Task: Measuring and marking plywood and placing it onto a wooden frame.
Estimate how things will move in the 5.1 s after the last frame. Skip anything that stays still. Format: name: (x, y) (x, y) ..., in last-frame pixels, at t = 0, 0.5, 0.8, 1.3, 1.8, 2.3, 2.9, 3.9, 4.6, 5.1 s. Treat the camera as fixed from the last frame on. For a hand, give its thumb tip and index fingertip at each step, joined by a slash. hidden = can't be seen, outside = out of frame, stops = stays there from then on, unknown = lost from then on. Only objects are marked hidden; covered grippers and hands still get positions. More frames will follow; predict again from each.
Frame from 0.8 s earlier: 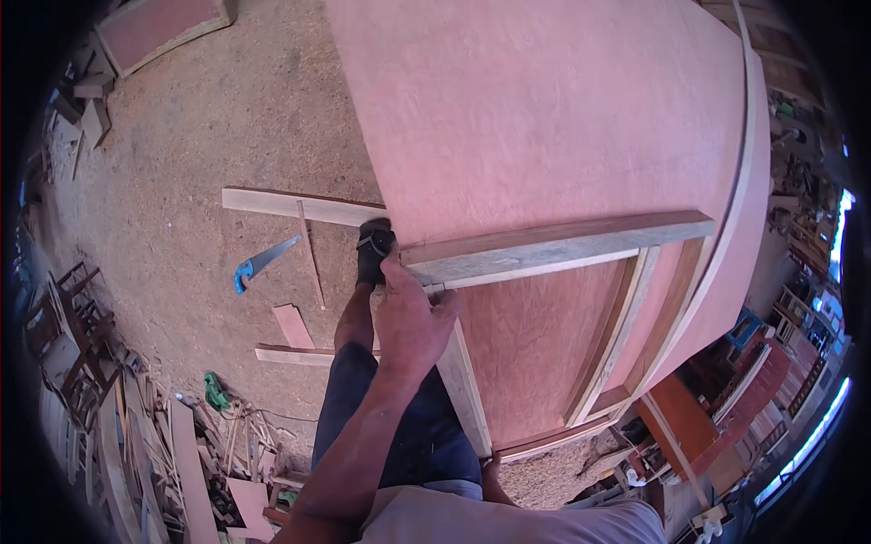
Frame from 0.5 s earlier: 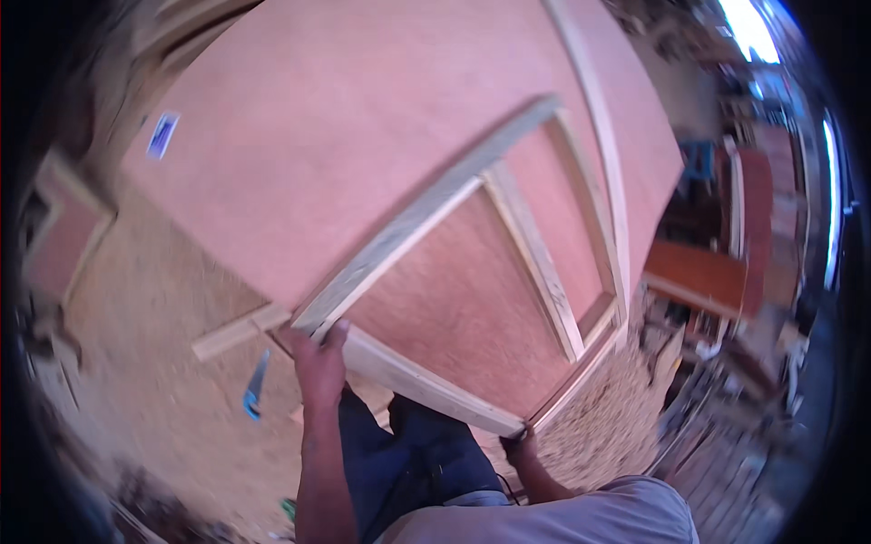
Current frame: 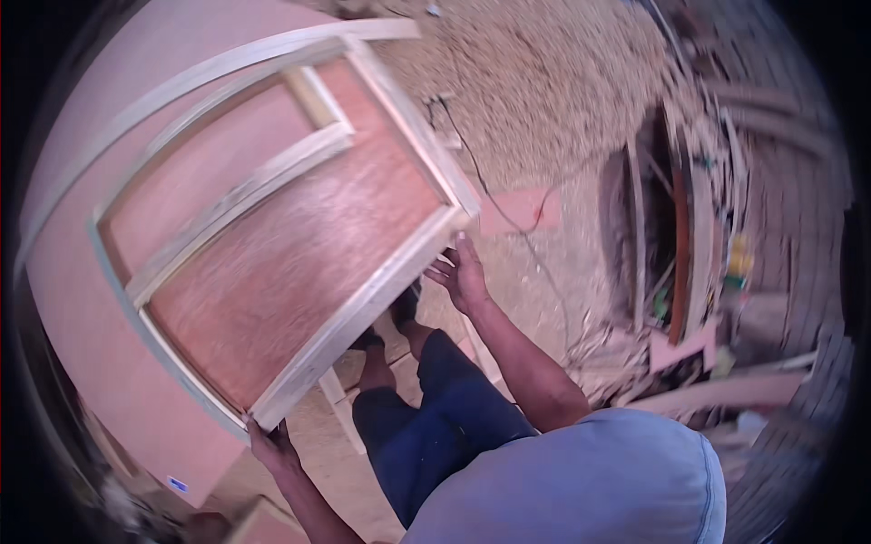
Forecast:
wooden frame with plywood panel: (279, 224) (262, 216) (214, 203) (162, 214) (181, 232) (245, 243) (268, 263) (279, 262) (211, 257) (206, 261)
yellow pencil: hidden (473, 236) (473, 236) (473, 236) (458, 238) (531, 307) (526, 162) (381, 1) (162, 128) (185, 117)
long pale wooden strip: (157, 99) (157, 99) (157, 99) (157, 99) (157, 99) (157, 99) (157, 99) (172, 79) (61, 183) (61, 183)
left hand: (244, 415)/(250, 404) (226, 409)/(242, 403) (204, 431)/(221, 422) (214, 448)/(224, 445) (212, 449)/(221, 443) (225, 431)/(232, 422) (249, 432)/(251, 423) (263, 432)/(264, 430) (265, 417)/(268, 429) (273, 413)/(278, 426)
right hand: (460, 234)/(454, 230) (497, 356)/(496, 360) (435, 319)/(439, 314) (397, 258)/(399, 246) (406, 269)/(408, 266) (504, 321)/(506, 332) (515, 187)/(512, 196) (374, 9)/(387, 5) (188, 140)/(175, 113) (187, 145)/(183, 120)

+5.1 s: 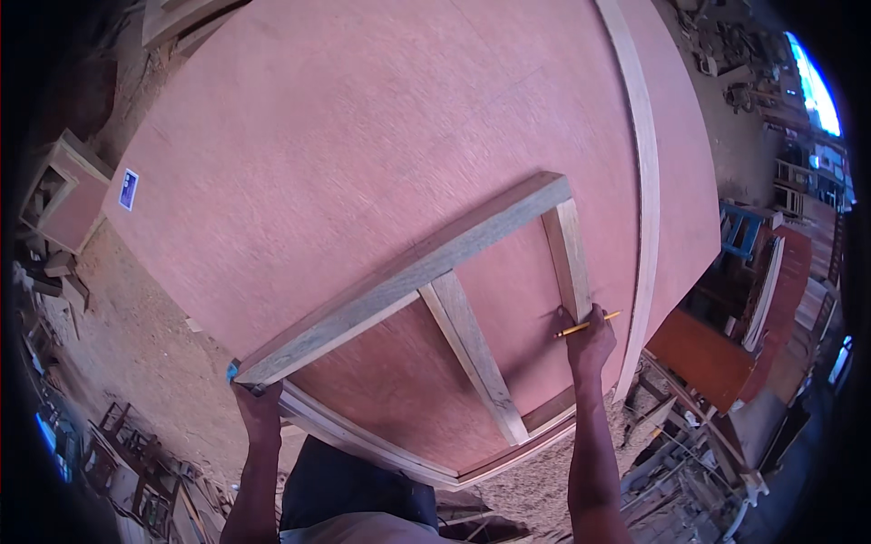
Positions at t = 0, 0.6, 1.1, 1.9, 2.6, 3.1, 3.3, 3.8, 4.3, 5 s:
wooden frame with plywood panel: (449, 351) (444, 365) (451, 371) (451, 357) stops
yellow pencil: (588, 324) (591, 332) (596, 330) (596, 330) (595, 332) (595, 336) stops
left hand: (276, 376)/(255, 364) (278, 392)/(252, 376) (282, 393)/(258, 373) (279, 388)/(251, 372) (277, 389)/(251, 373) (277, 393)/(253, 373) (280, 392)/(252, 373) (281, 391)/(251, 373) (278, 393)/(252, 374) (277, 397)/(252, 376)
right hand: (562, 311)/(586, 310) (570, 318)/(585, 316) (577, 321)/(590, 318) (567, 318)/(585, 321) (571, 319)/(584, 312) (569, 318)/(582, 320) (572, 319)/(583, 320) stops

